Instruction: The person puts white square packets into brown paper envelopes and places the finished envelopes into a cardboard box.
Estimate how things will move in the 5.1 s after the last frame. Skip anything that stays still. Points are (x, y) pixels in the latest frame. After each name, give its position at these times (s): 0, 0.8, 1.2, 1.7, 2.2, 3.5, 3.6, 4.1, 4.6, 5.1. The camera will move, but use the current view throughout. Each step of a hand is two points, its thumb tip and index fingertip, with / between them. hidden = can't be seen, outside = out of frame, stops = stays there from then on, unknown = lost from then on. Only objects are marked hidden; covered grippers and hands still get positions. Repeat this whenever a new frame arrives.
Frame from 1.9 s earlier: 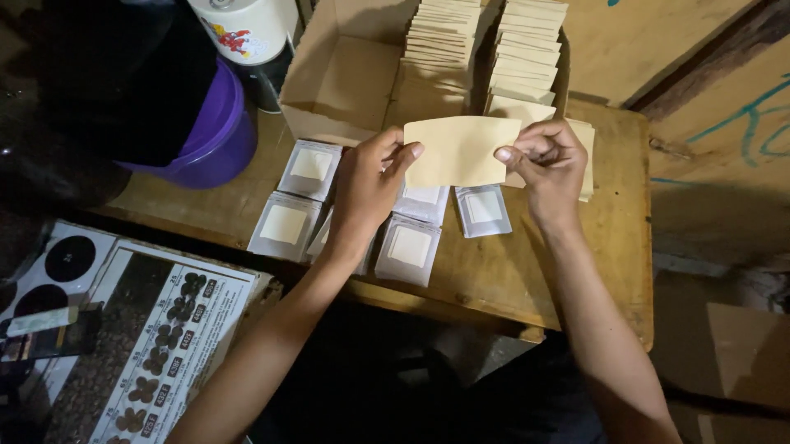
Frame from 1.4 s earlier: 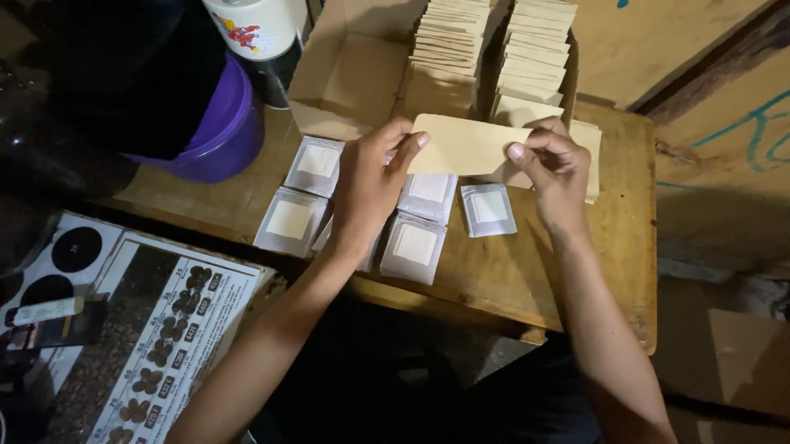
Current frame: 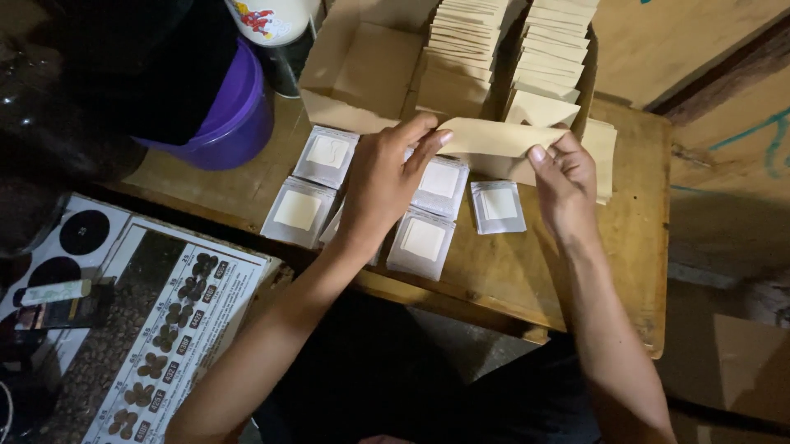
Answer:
brown paper envelope: (500, 138) (503, 137) (490, 145) (509, 107) (436, 147) (390, 129) (390, 129) (377, 130) (373, 130) (390, 130)
white square packet: (497, 206) (497, 206) (497, 206) (497, 206) hidden (504, 207) (506, 209) (504, 127) (474, 148) (478, 161)
left hand: (448, 136)/(443, 136) (449, 141)/(451, 131) (446, 133)/(451, 131) (438, 131)/(398, 80) (477, 168)/(393, 99) (415, 121)/(344, 105) (419, 124)/(343, 104) (387, 97)/(329, 109) (395, 104)/(325, 113) (418, 120)/(347, 105)
right hand: (527, 150)/(523, 140) (536, 153)/(526, 132) (534, 155)/(521, 136) (518, 162)/(525, 126) (449, 207)/(450, 161) (483, 230)/(525, 203) (485, 226)/(525, 202) (493, 143)/(523, 113) (471, 152)/(488, 144) (471, 156)/(470, 154)

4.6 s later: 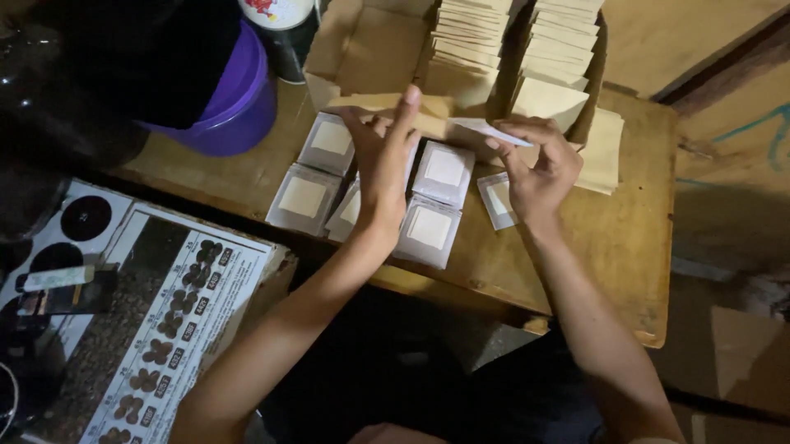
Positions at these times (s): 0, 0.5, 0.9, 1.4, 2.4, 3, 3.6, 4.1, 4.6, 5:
brown paper envelope: (390, 111) (407, 111) (413, 114) (408, 115) (418, 121) (426, 125) (420, 127) (429, 128) (438, 136) (474, 128)
white square packet: (491, 132) (496, 144) (502, 144) (495, 145) (487, 172) (487, 174) (481, 162) hidden hidden hidden
left hand: (418, 82)/(340, 94) (439, 100)/(362, 86) (440, 111)/(361, 96) (438, 105)/(364, 95) (453, 117)/(364, 102) (463, 118)/(371, 104) (450, 114)/(363, 102) (463, 118)/(369, 95) (468, 137)/(377, 111) (470, 126)/(396, 100)
right hand: (487, 137)/(505, 129) (488, 140)/(487, 138) (493, 139)/(490, 137) (492, 141)/(492, 139) (482, 165)/(464, 148) (480, 169)/(466, 159) (480, 161)/(489, 157) (481, 162)/(474, 150) (487, 198)/(461, 156) (493, 157)/(518, 113)

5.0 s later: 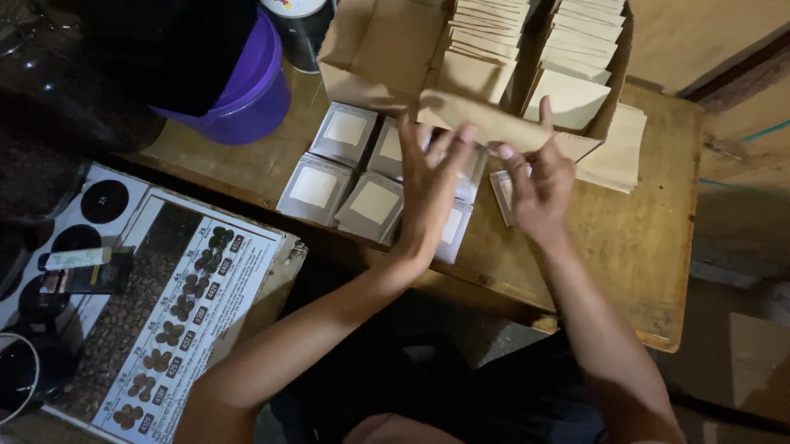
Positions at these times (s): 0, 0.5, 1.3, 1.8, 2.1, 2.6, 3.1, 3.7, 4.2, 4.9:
brown paper envelope: (484, 122) (521, 110) (498, 141) (522, 123) (526, 105) (647, 68) (617, 103) (638, 116) (612, 91) (612, 91)
left hand: (478, 119)/(405, 93) (465, 129)/(461, 105) (454, 119)/(459, 111) (455, 129)/(460, 123) (455, 127)/(459, 116) (482, 145)/(487, 138) (528, 95)/(540, 54) (541, 91)/(545, 91) (546, 86)/(553, 56) (491, 88)/(495, 71)
right hand: (503, 153)/(530, 107) (531, 128)/(537, 111) (517, 134)/(526, 114) (589, 110)/(620, 104) (588, 117)/(574, 112) (662, 89)/(669, 92) (616, 106)/(628, 101) (626, 101)/(625, 103) (671, 99)/(686, 83) (605, 142)/(662, 133)

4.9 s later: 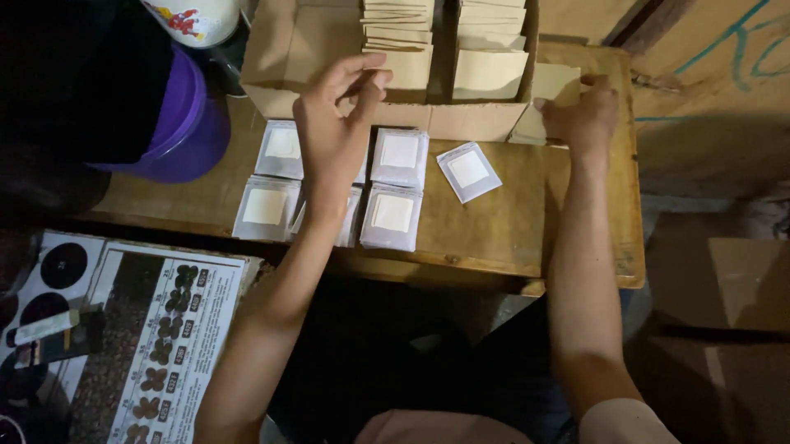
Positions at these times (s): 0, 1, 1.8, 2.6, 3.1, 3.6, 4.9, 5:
brown paper envelope: (549, 101) (457, 82) (401, 127) (397, 124) (403, 116) (406, 120) (356, 132) (358, 131)
left hand: (383, 76)/(384, 59) (424, 112)/(426, 100) (357, 134)/(357, 152) (352, 131)/(356, 141) (366, 134)/(359, 136) (362, 125)/(361, 127) (374, 143)/(291, 78) (377, 146)/(293, 79)
right hand: (536, 103)/(587, 83) (473, 110)/(497, 70) (435, 121)/(455, 82) (437, 117)/(445, 114) (439, 120)/(436, 107) (455, 122)/(445, 116) (388, 179)/(380, 162) (392, 177)/(379, 151)

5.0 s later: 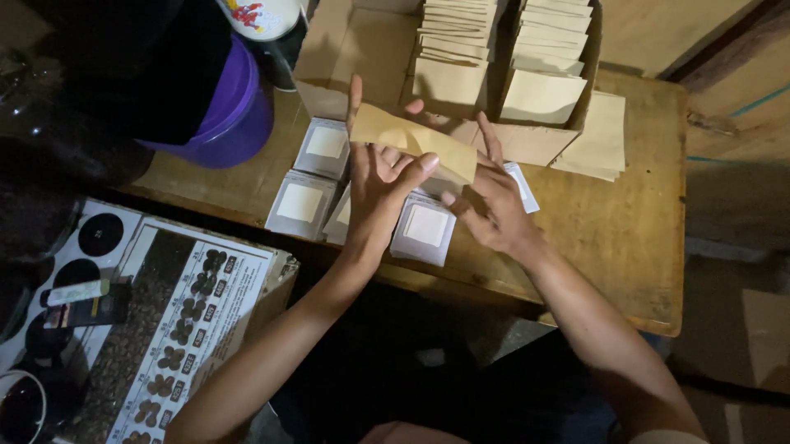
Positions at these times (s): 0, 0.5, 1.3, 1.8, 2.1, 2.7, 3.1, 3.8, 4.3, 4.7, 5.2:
brown paper envelope: (413, 144) (391, 129) (389, 130) (412, 146) (421, 154) (432, 165) (446, 173) (498, 166) (493, 176) (507, 191) (529, 188)
white square packet: (523, 187) (523, 187) (500, 199) (492, 200) (492, 200) (477, 203) (473, 214) hidden hidden hidden hidden
left hand: (431, 162)/(355, 85) (394, 131)/(329, 93) (379, 126)/(330, 101) (388, 143)/(358, 129) (420, 163)/(364, 122) (420, 163)/(380, 140) (429, 169)/(397, 155) (418, 172)/(431, 167) (423, 171)/(433, 163) (460, 201)/(465, 176) (472, 208)/(478, 189)
right hand: (440, 194)/(430, 166) (533, 133)/(526, 125) (494, 213)/(516, 196) (485, 194)/(496, 189) (488, 192)/(491, 183) (481, 200)/(487, 196) (449, 209)/(456, 199) (525, 181)/(563, 211) (528, 189)/(550, 204) (527, 202)/(524, 184) (535, 195)/(574, 168)

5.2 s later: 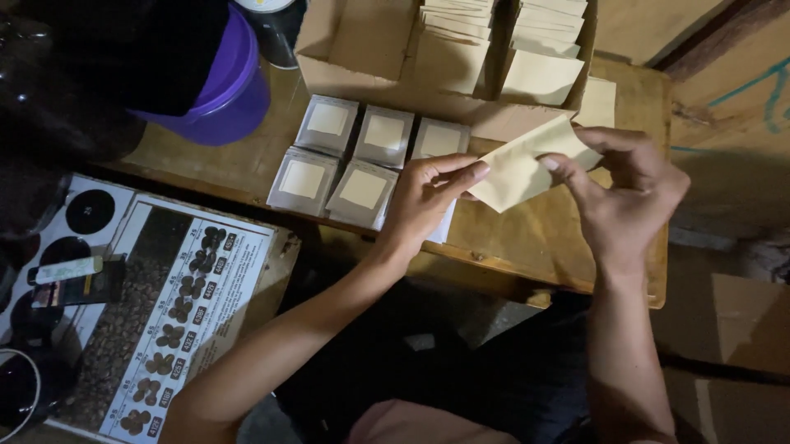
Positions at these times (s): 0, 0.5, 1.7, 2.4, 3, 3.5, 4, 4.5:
brown paper envelope: (531, 163) (501, 183) (542, 79) stops
left hand: (484, 174)/(488, 158) (482, 171)/(480, 143) (511, 78)/(522, 44) (441, 74)/(442, 53) (397, 84)/(407, 63) (372, 67)/(382, 53) (373, 63)/(373, 52) (392, 77)/(395, 54)
right hand: (546, 160)/(585, 132) (528, 165)/(543, 172) (586, 75)/(586, 64) (645, 108)/(650, 106) (629, 111)/(635, 104) (624, 105)/(636, 103) (593, 113)/(638, 91) (603, 110)/(658, 85)

